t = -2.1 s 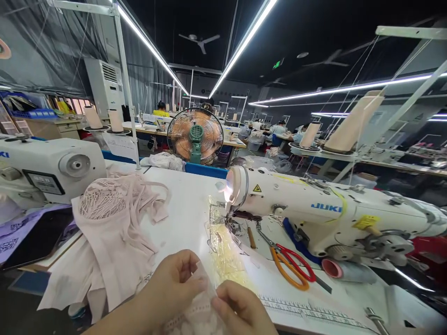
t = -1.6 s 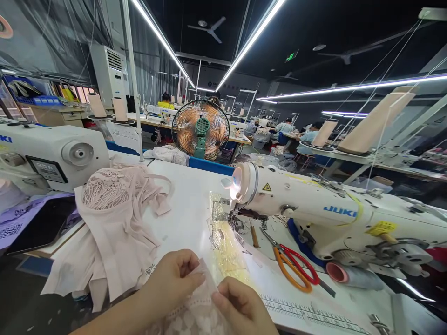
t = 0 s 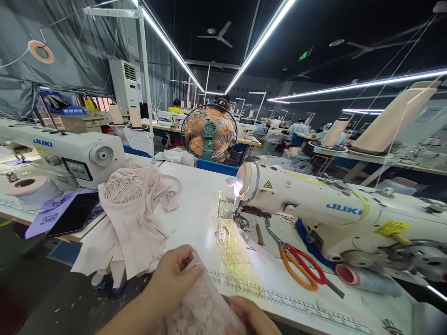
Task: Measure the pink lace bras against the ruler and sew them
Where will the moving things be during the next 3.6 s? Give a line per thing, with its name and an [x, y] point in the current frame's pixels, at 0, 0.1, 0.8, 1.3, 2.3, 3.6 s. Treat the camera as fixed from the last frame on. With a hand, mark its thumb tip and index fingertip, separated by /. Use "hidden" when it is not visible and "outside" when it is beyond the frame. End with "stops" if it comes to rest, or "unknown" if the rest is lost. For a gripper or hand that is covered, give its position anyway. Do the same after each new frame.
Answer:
pale pink lace bra: [201, 312] [203, 327] outside [205, 318] [201, 279] [178, 268]
left hand: [206, 264]/[198, 272] [203, 267]/[193, 273] [188, 316]/outside unknown

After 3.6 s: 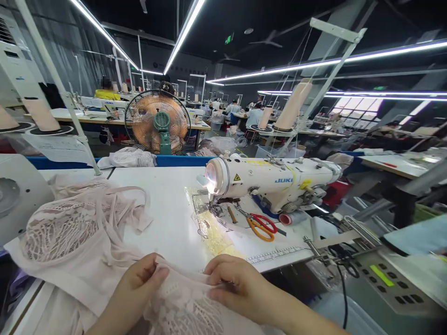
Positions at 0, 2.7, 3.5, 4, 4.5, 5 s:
pale pink lace bra: [185, 309] [203, 264] [211, 260] [238, 272] [223, 284] [219, 280]
red and orange handled scissors: [256, 222] [256, 222] [250, 211] [249, 201] stops
left hand: [170, 266]/[164, 278] [176, 232]/[176, 227] [208, 225]/[198, 212] [225, 250]/[231, 235] [199, 263]/[199, 237] [201, 259]/[199, 233]
right hand: [212, 296]/[216, 299] [231, 301]/[225, 297] [251, 208]/[254, 206] [235, 235]/[228, 228] [269, 257]/[267, 261] [228, 228]/[228, 228]

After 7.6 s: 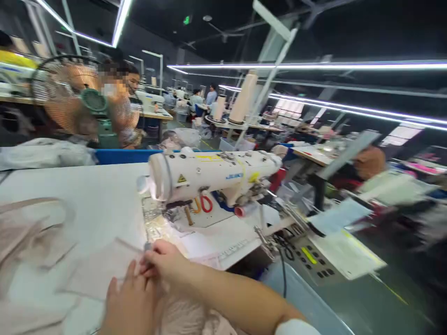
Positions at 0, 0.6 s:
small dark metal ruler: [147, 248] [124, 266]

